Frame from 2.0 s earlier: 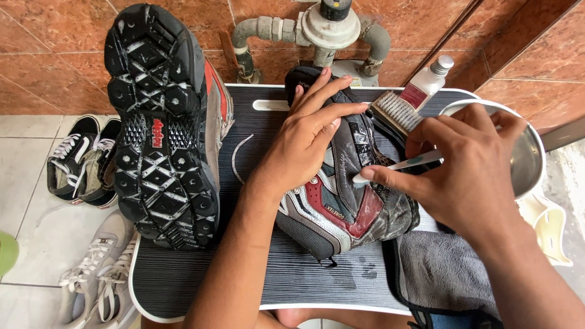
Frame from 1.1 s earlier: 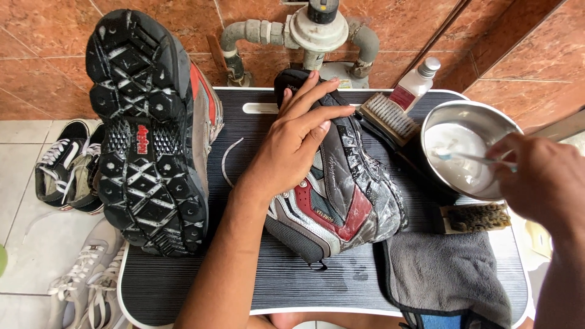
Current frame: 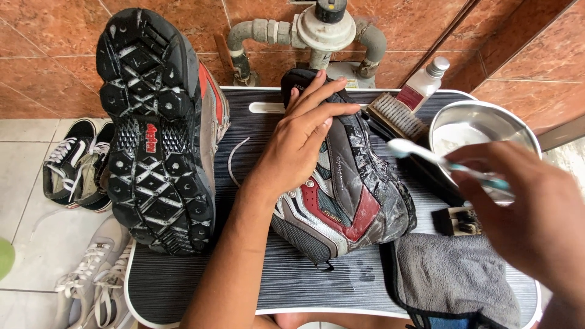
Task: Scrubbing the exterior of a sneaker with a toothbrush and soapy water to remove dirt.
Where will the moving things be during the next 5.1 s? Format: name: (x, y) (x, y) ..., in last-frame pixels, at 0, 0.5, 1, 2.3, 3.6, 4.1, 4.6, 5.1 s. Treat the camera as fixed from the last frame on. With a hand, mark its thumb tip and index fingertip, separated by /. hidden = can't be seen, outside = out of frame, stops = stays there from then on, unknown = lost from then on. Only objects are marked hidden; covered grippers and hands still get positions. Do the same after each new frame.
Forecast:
white and teal toothbrush: (454, 167) (400, 143) (390, 150) (387, 140) (414, 143) (397, 158) (398, 118) (414, 159)
left hand: (328, 119)/(358, 110) (323, 117)/(356, 109) (325, 114)/(352, 111) (301, 114)/(323, 78) stops
right hand: (454, 176)/(451, 165) (355, 162)/(389, 153) (343, 183)/(381, 157) (343, 182)/(387, 152) (356, 170)/(400, 145) (347, 199)/(388, 162) (335, 134)/(388, 113) (362, 200)/(401, 174)

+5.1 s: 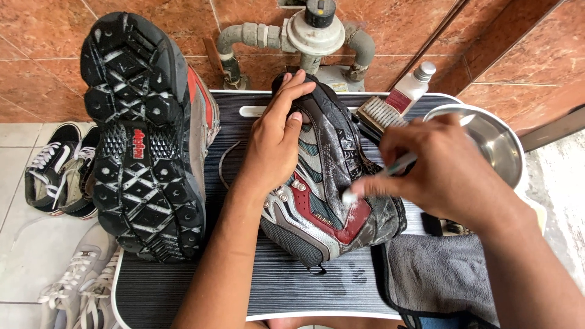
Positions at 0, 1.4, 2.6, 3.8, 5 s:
white and teal toothbrush: (402, 163) (415, 201) (411, 162) (387, 132) (393, 115)
left hand: (293, 119)/(313, 84) (322, 121)/(316, 87) (301, 115)/(315, 86) stops
right hand: (351, 203)/(389, 177) (362, 237)/(402, 208) (350, 194)/(397, 151) (328, 161)/(368, 136) (334, 133)/(381, 113)

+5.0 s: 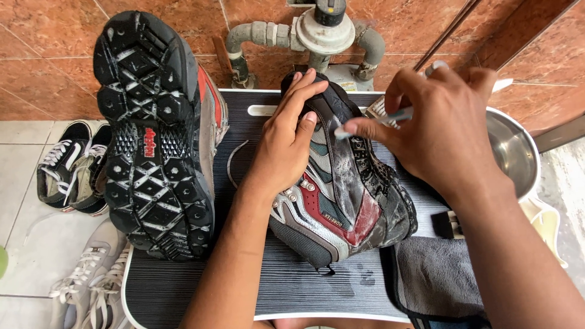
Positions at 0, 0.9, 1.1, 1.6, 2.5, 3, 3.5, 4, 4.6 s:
white and teal toothbrush: (404, 114) (434, 150) (437, 163) (441, 192) (437, 176) (439, 191) (441, 207) (451, 205) (440, 178)
right hand: (343, 133)/(392, 112) (376, 172)/(418, 156) (383, 186)/(416, 171) (395, 225)/(423, 203) (378, 197)/(422, 179) (388, 229)/(420, 204) (395, 244)/(425, 217) (405, 235)/(436, 217) (388, 201)/(423, 189)

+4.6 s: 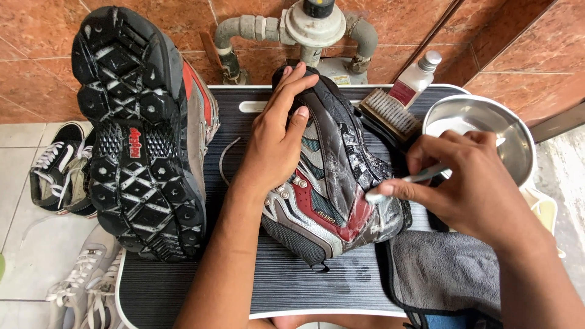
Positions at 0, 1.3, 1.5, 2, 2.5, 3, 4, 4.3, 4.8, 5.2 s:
white and teal toothbrush: (433, 170) (409, 115) (410, 111) (391, 119) (379, 124) (398, 105) (408, 107) (410, 117) (399, 114) (394, 117)
left hand: (300, 111)/(316, 77) (302, 108)/(326, 84) stops
right hand: (382, 195)/(416, 182) (354, 131)/(391, 115) (353, 120)/(392, 106) (332, 138)/(373, 124) (329, 153)/(372, 136) (339, 126)/(383, 111) (354, 126)/(398, 112) (360, 132)/(408, 126) (346, 132)/(384, 120) (338, 128)/(379, 117)

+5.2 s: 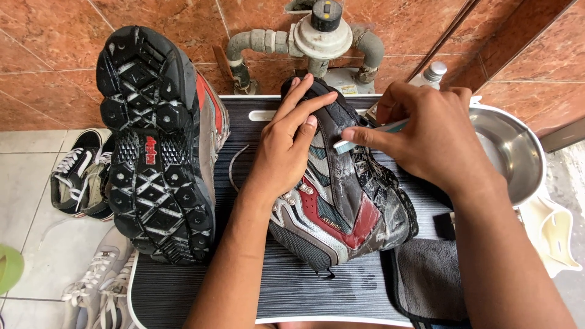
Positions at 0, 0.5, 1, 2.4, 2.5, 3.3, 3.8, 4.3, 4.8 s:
white and teal toothbrush: (398, 127) (392, 157) (399, 139) (389, 189) (409, 156) (420, 196) (399, 219) (430, 187) (418, 197)
right hand: (342, 137)/(384, 127) (349, 189)/(382, 161) (349, 169)/(387, 146) (354, 236)/(386, 199) (360, 216)/(387, 184) (375, 249)/(405, 207) (366, 259)/(394, 231) (372, 225)/(412, 196) (367, 239)/(403, 212)

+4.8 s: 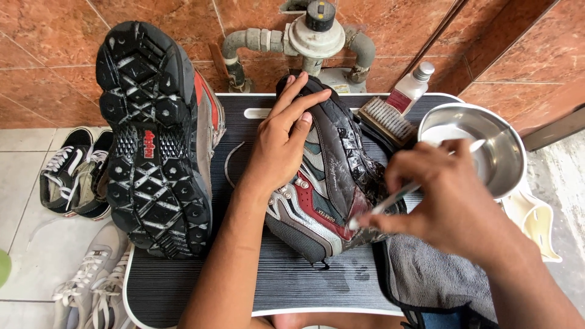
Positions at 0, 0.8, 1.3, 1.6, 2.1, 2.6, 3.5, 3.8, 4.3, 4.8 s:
white and teal toothbrush: (408, 189) (507, 162) (496, 177) (473, 206) (482, 226) (376, 189) (352, 171) (359, 186) (379, 191) (349, 145)
left hand: (305, 115)/(328, 94) (306, 114)/(327, 93) (304, 115)/(327, 94) (305, 116)/(328, 94) (304, 115)/(327, 94) (307, 116)/(322, 92) (305, 110)/(314, 89) (306, 112)/(316, 90) (307, 111)/(317, 92) (289, 95)/(311, 84)
right hand: (360, 229)/(393, 204) (496, 163)/(507, 159) (499, 182)/(482, 171) (470, 215)/(463, 200) (466, 224)/(469, 202) (380, 199)/(367, 190) (312, 198)/(345, 180) (322, 217)/(351, 199) (341, 225)/(365, 201) (310, 164)/(344, 142)

